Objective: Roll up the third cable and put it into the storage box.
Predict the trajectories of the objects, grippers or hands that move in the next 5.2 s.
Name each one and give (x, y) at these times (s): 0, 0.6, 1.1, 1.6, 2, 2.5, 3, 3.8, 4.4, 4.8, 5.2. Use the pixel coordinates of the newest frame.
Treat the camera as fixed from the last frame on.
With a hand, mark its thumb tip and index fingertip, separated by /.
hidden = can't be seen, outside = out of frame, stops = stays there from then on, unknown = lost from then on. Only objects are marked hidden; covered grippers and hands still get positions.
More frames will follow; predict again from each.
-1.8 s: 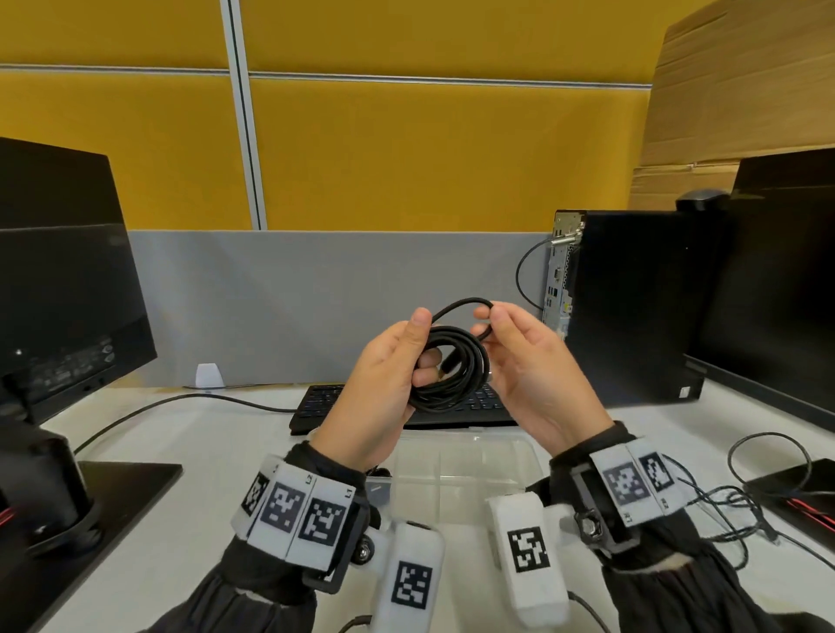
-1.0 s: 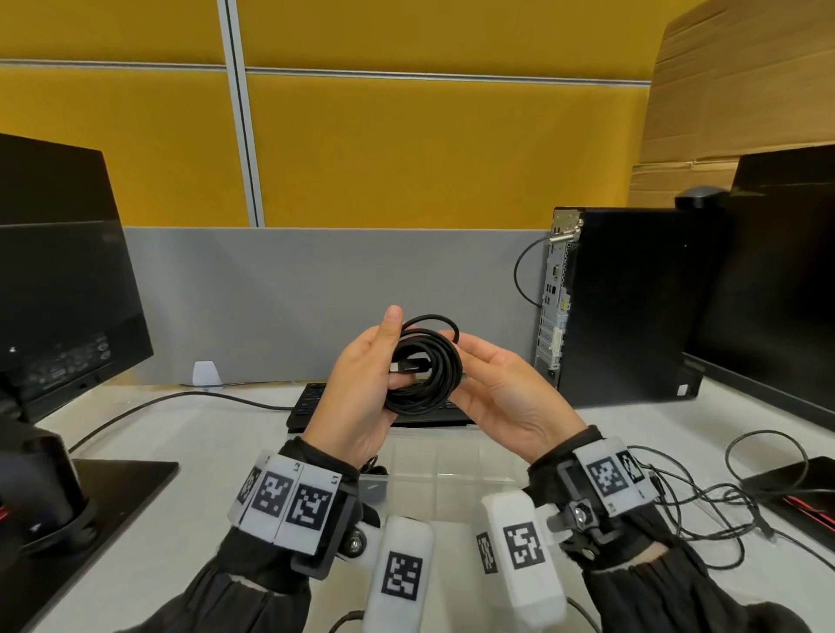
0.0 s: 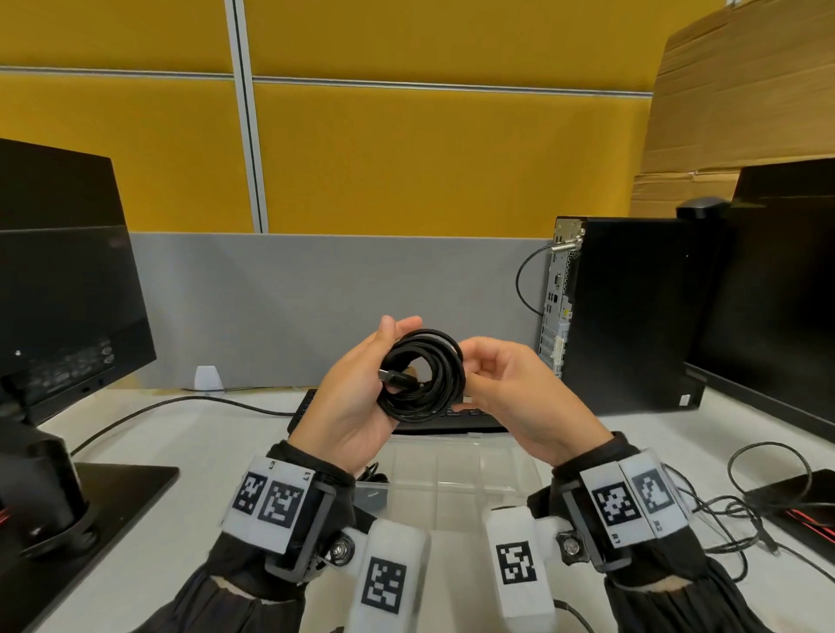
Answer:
black USB cable: (423, 376) (405, 365) (406, 353) (431, 364) (411, 357) (386, 348) (423, 341) (439, 351) (440, 349) (443, 344) (408, 336)
left hand: (389, 317)/(427, 323) (364, 314)/(405, 314) (368, 294)/(409, 294) (426, 316)/(444, 313) (408, 314)/(425, 321) (385, 311)/(389, 299) (412, 312)/(432, 303) (416, 320)/(441, 327) (420, 323)/(439, 328) (429, 324)/(445, 314) (394, 309)/(404, 307)
right hand: (441, 374)/(432, 365) (418, 354)/(411, 333) (392, 385)/(404, 367) (448, 311)/(437, 312) (542, 288)/(544, 291) (497, 355)/(464, 368) (507, 308)/(491, 305) (453, 338)/(435, 325) (423, 362)/(426, 345) (432, 348)/(432, 330) (439, 324)/(454, 320)

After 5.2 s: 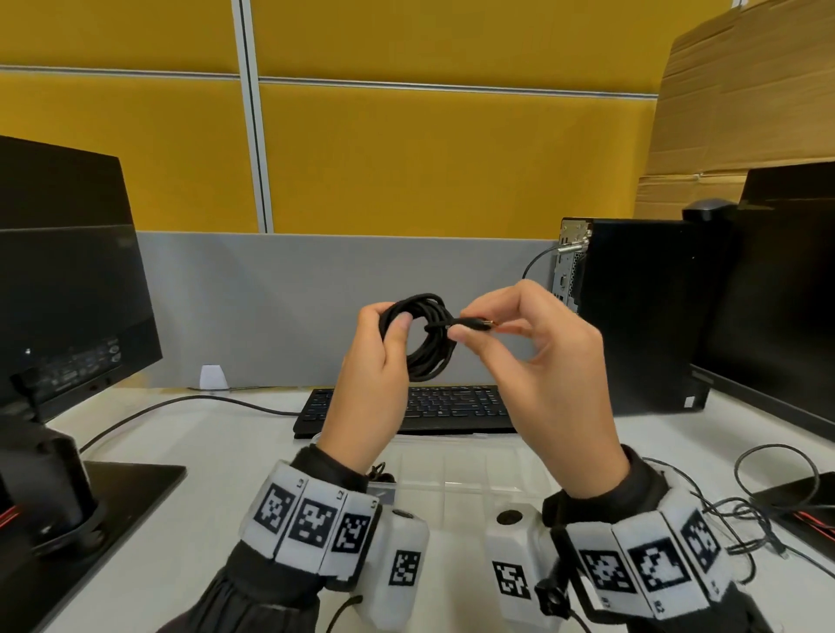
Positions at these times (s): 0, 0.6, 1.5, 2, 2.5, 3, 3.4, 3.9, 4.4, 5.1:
black USB cable: (420, 337) (423, 326) (429, 325) (430, 343) (420, 358) (429, 362) (432, 363) (427, 380) (418, 465) (412, 468)
left hand: (405, 309)/(414, 308) (428, 313)/(425, 281) (447, 321)/(450, 293) (421, 316)/(437, 293) (453, 338)/(446, 315) (434, 316)/(449, 323) (424, 317)/(446, 325) (398, 340)/(420, 363) (403, 467)/(414, 454) (402, 462)/(404, 449)
right hand: (452, 325)/(467, 321) (438, 368)/(437, 383) (435, 358)/(427, 368) (457, 350)/(454, 380) (435, 353)/(423, 372) (496, 328)/(487, 332) (461, 341)/(433, 337) (411, 359)/(426, 362) (401, 463)/(425, 456) (408, 467)/(424, 456)

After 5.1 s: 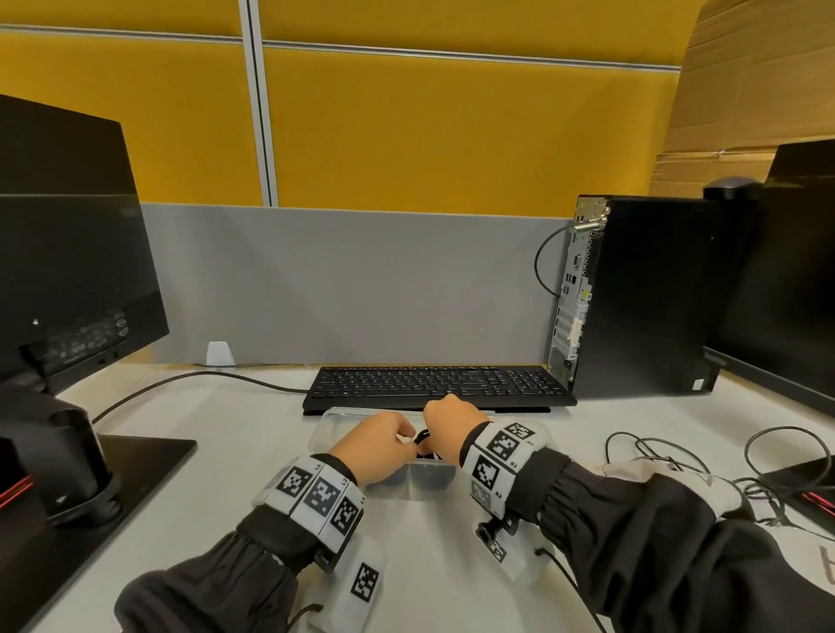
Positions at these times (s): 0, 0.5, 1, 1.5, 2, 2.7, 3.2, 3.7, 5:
black USB cable: (424, 445) (422, 449) (427, 392) (430, 401) (416, 399) (429, 435) (434, 441) (442, 444) (453, 462)
left hand: (414, 439)/(415, 426) (413, 444)/(415, 432) (444, 357)/(471, 372) (456, 366)/(468, 368) (456, 370)/(452, 379) (418, 426)/(418, 412) (425, 435)/(432, 427) (440, 448)/(437, 428) (454, 471)/(460, 467)
right hand: (420, 444)/(435, 434) (426, 437)/(428, 424) (426, 367)/(429, 357) (434, 376)/(426, 360) (427, 382)/(405, 354) (432, 415)/(443, 417) (438, 422)/(444, 415) (447, 428)/(444, 420) (452, 458)/(444, 454)

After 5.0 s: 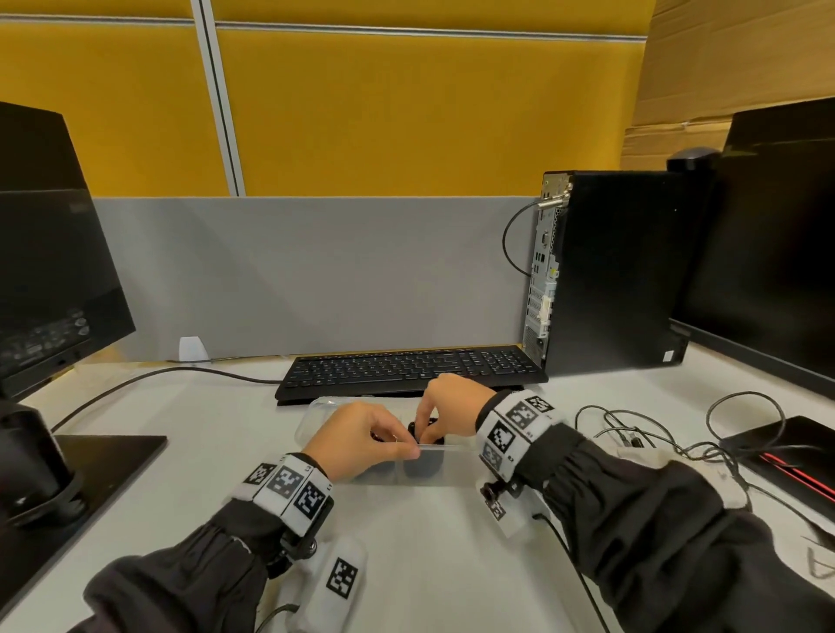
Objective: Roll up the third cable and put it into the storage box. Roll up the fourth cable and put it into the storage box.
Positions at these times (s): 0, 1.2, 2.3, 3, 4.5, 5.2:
black USB cable: (665, 444) (595, 400) (480, 496) (553, 455) (571, 449) (568, 446)
left hand: (420, 452)/(426, 447) (520, 317)/(513, 348) (443, 314)/(454, 343) (404, 323)/(404, 359) (170, 239)/(200, 251) (256, 198)/(264, 237)
right hand: (420, 439)/(414, 436) (595, 260)/(587, 290) (437, 316)/(413, 320) (774, 243)/(731, 247) (703, 328)/(664, 321) (642, 316)/(624, 292)

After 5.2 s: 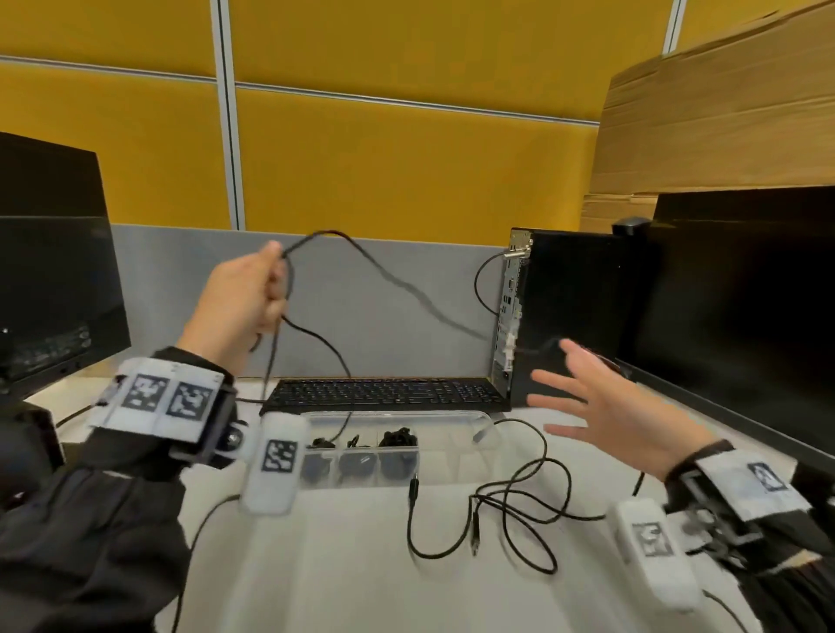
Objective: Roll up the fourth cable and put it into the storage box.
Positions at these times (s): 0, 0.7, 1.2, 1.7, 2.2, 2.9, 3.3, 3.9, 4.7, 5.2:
black USB cable: (502, 444) (522, 399) (458, 458) (436, 468) (447, 404) (395, 321) (366, 352) (397, 329) (392, 334) (354, 357)
left hand: (271, 241)/(276, 272) (179, 293)/(175, 316) (370, 341)/(366, 366) (356, 304)/(362, 333) (356, 291)/(366, 311) (361, 339)/(369, 369) (361, 289)/(385, 294) (394, 307)/(422, 327) (395, 315)/(405, 367) (365, 302)/(376, 330)
right hand: (567, 349)/(563, 331) (614, 326)/(601, 336) (492, 364)/(480, 359) (466, 381)/(486, 339) (463, 297)/(452, 316) (409, 312)/(402, 328) (372, 376)/(359, 393) (397, 341)/(396, 369) (412, 314)/(410, 335) (362, 374)/(370, 406)

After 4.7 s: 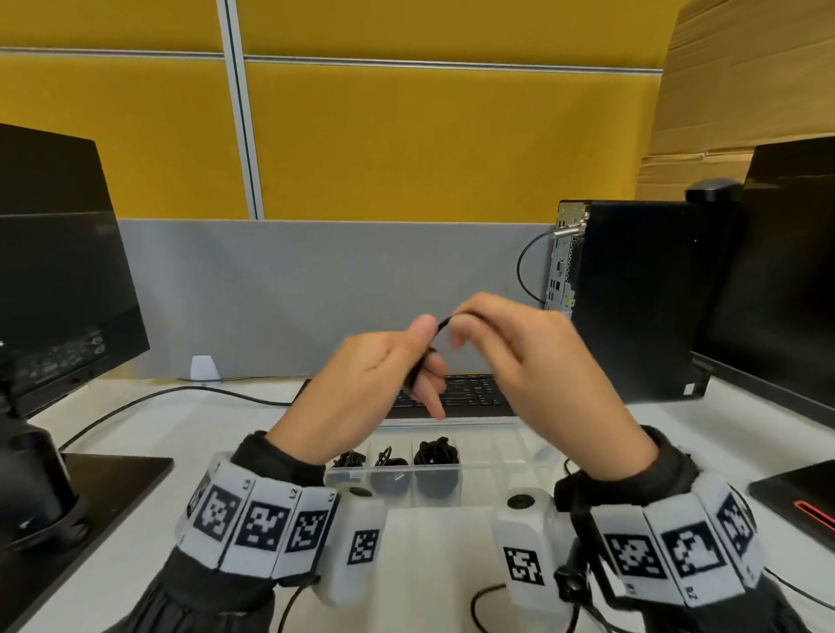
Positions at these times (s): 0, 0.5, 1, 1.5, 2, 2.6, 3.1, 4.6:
black USB cable: (431, 342) (384, 372) (408, 317) (404, 342) (406, 351) (374, 322) (436, 350) (397, 334)
left hand: (434, 317)/(447, 381) (394, 302)/(409, 335) (332, 294)/(340, 339) (398, 294)/(416, 360) (410, 309)/(431, 366) (374, 296)/(407, 289) (450, 333)/(473, 364) (379, 278)/(441, 316)
right hand: (456, 315)/(453, 343) (394, 392)/(406, 433) (486, 352)/(500, 385) (442, 325)/(428, 351) (431, 341)/(450, 366) (408, 390)/(432, 422) (464, 325)/(465, 349) (428, 334)/(433, 345)

